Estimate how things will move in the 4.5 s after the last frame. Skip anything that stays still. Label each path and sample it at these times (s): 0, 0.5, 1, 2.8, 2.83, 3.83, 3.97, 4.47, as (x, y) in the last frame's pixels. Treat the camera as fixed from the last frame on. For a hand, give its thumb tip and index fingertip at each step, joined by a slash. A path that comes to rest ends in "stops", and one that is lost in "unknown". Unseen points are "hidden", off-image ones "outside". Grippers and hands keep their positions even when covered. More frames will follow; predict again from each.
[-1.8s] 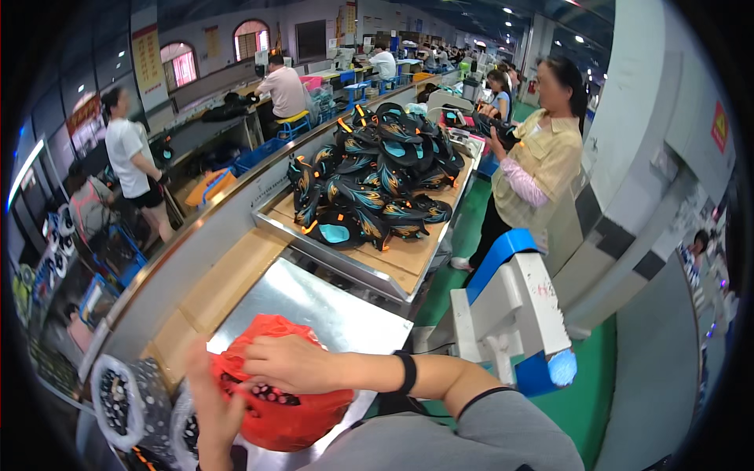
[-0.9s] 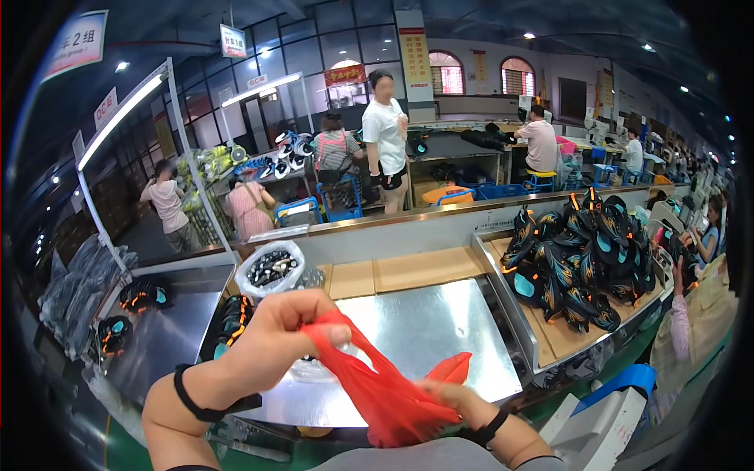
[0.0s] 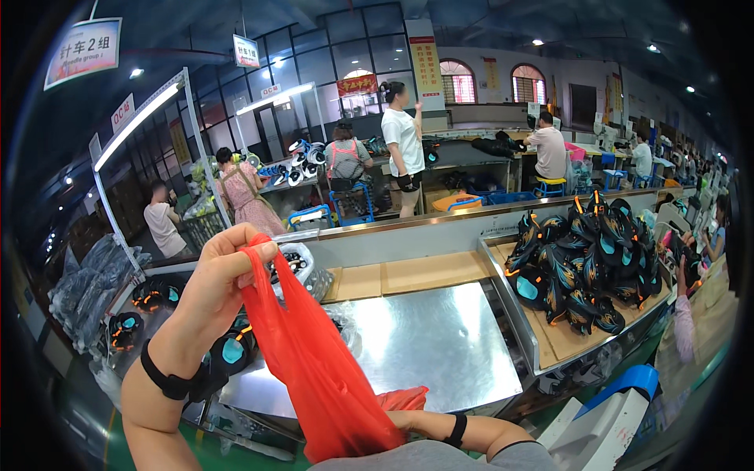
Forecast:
red plastic bag: (332, 394) (368, 380) (390, 364) (372, 287) (362, 278) (392, 358) (403, 365) (425, 355)
left hand: (271, 246)/(264, 254) (370, 226)/(360, 229) (388, 226)/(380, 230) (386, 336)/(394, 317) (386, 336)/(391, 313) (378, 349)/(384, 345) (386, 357)/(392, 354) (385, 364)/(391, 355)
right hand: (375, 449)/(350, 413) (359, 443)/(356, 429) (372, 411)/(372, 416) (388, 265)/(386, 262) (382, 256)/(377, 253) (393, 337)/(396, 329) (400, 348)/(401, 338) (401, 349)/(397, 349)

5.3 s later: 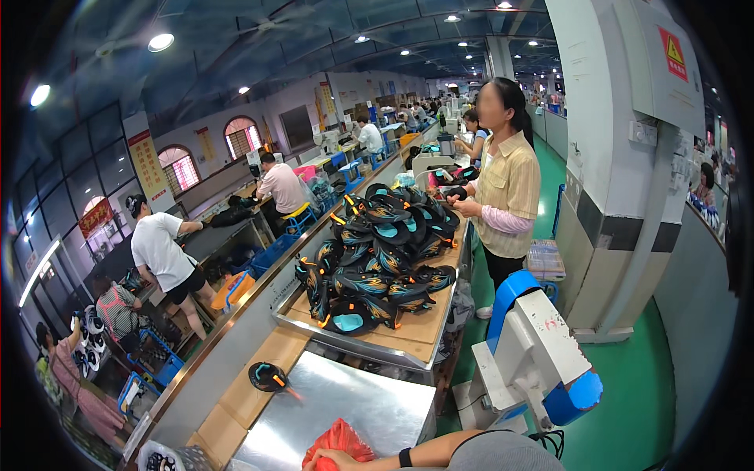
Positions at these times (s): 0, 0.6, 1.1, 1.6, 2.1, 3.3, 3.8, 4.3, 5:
red plastic bag: (338, 447) (338, 449) (334, 449) (337, 448) outside outside outside outside hidden
left hand: outside/(314, 462) outside outside outside outside/(313, 470) outside outside outside outside
right hand: (320, 463)/(320, 464) (314, 469)/outside outside outside/(324, 465) outside/(324, 458) (356, 452)/(350, 450) outside outside outside

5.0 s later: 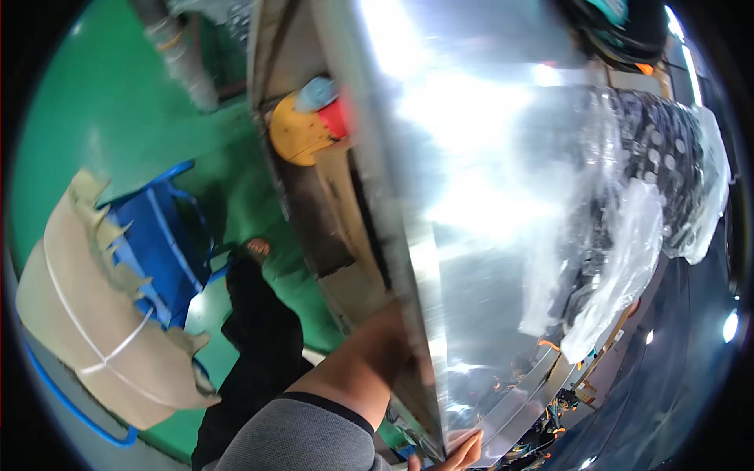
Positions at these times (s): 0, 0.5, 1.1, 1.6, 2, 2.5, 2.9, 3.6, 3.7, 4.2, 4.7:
small clear bag of black dials: (595, 265) (595, 265) (594, 267) (583, 240) (602, 290) (613, 352) (621, 370) (597, 413) (592, 419) outside hidden
left hand: (450, 323)/(452, 303) (321, 382)/(329, 372) (575, 197)/(565, 131) (557, 206)/(553, 205) (558, 258)/(558, 252) (571, 338)/(581, 319) (631, 357)/(629, 349) (569, 425)/(590, 405) (559, 410)/(586, 388) (576, 436)/(600, 411) outside
right hand: (412, 454)/(473, 437) (393, 441)/(442, 420) (550, 291)/(537, 285) (572, 273)/(567, 257) (597, 321)/(592, 299) (603, 407)/(611, 395) (623, 406)/(646, 374) (636, 396)/(631, 384) (628, 406)/(634, 390) (624, 470)/(646, 458) (599, 431)/(617, 410)

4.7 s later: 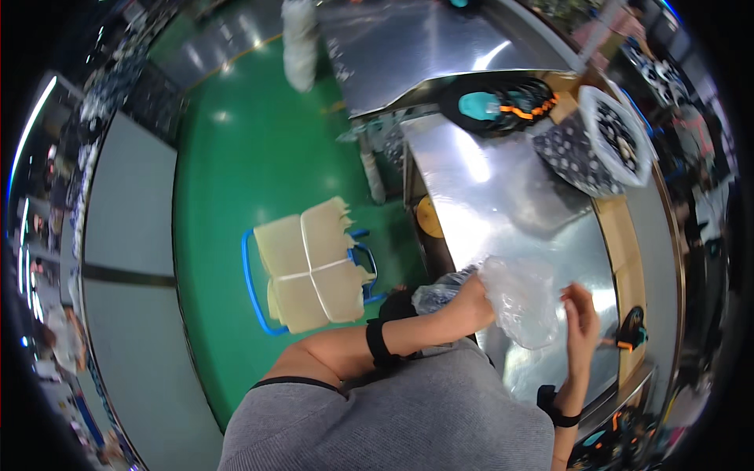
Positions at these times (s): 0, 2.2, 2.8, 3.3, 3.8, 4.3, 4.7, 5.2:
nested stack of black shoe uppers: (497, 104) (497, 104) (497, 104) (512, 106) (510, 120) (515, 44) (518, 52) (523, 47)
left hand: (514, 309)/(522, 280) (423, 252)/(424, 249) (452, 266)/(455, 263) (477, 118)/(506, 95) (495, 119)/(503, 114) (487, 37)/(499, 34) (490, 66)/(502, 61) (573, 112)/(558, 114)
right hand: (564, 307)/(572, 287) (470, 280)/(477, 275) (471, 272)/(476, 263) (539, 217)/(548, 201) (537, 104)/(547, 105) (536, 35)/(550, 31) (498, 48)/(513, 39) (633, 203)/(642, 202)

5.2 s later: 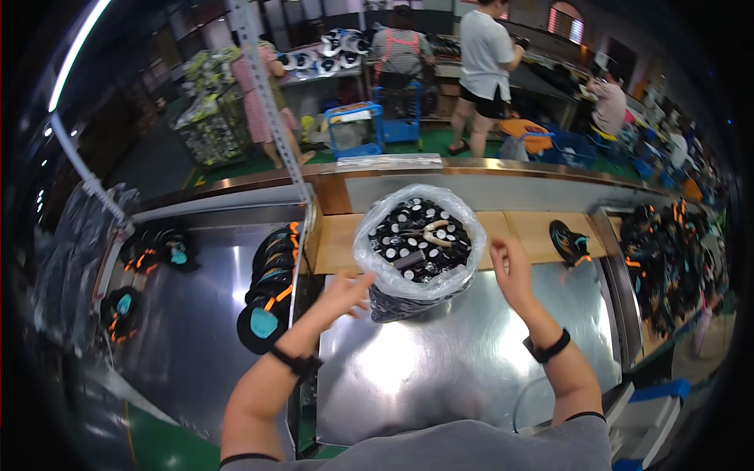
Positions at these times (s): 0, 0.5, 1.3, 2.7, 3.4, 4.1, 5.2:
large clear bag of black dials: (418, 251) (414, 277) (351, 345) hidden hidden hidden hidden
single black and teal shoe upper: (569, 243) (569, 243) (569, 243) (566, 239) (556, 276) (552, 368) (552, 368)
slim dark hand tool: hidden hidden hidden hidden hidden (614, 307) (554, 341)
left hand: (371, 275)/(359, 281) (376, 325)/(374, 308) (385, 360)/(384, 339) (412, 327)/(412, 319) (488, 306)/(484, 291) (472, 333)/(467, 324) (522, 345)/(519, 335)
right hand: (490, 253)/(493, 238) (432, 219)/(434, 221) (320, 381)/(320, 371) (545, 278)/(542, 261) (540, 298)/(542, 293) (610, 311)/(600, 317) (548, 353)/(545, 350)

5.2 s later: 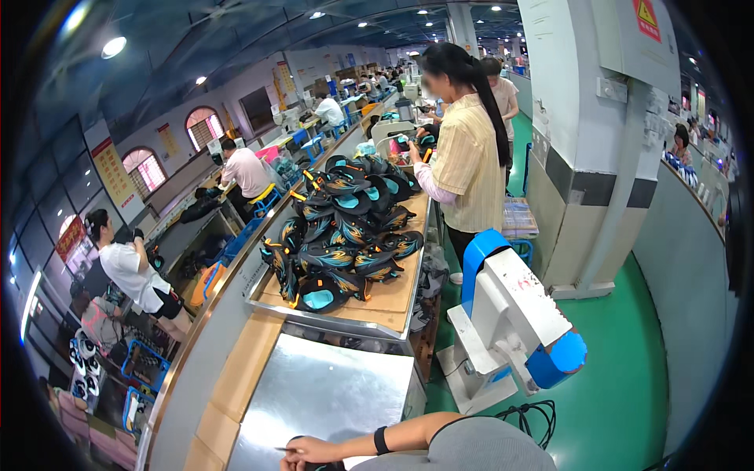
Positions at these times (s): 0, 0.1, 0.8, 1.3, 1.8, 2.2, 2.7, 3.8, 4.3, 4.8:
slim dark hand tool: (286, 450) (290, 447) (302, 440) (300, 437) (303, 444) (301, 430) (298, 425) (299, 419) (299, 420) (303, 436)
black lacing dial: hidden hidden (288, 463) (291, 458) (298, 458) (302, 444) (294, 442) (302, 437) (303, 440) (297, 448)
left hand: (299, 460)/(293, 456) (300, 463)/(297, 460) (286, 465)/(282, 460) (288, 461)/(285, 456) (296, 461)/(291, 454) outside/(285, 467) (296, 457)/(303, 460) (308, 452)/(312, 458) (306, 452)/(308, 457) (298, 452)/(301, 448)
right hand: (292, 461)/(291, 461) (289, 458)/(291, 459) (299, 456)/(299, 455) (301, 454)/(296, 446) (305, 457)/(298, 450) (298, 448)/(298, 442) (297, 439)/(299, 440) (301, 433)/(303, 435) (301, 437)/(304, 438) (303, 448)/(301, 446)

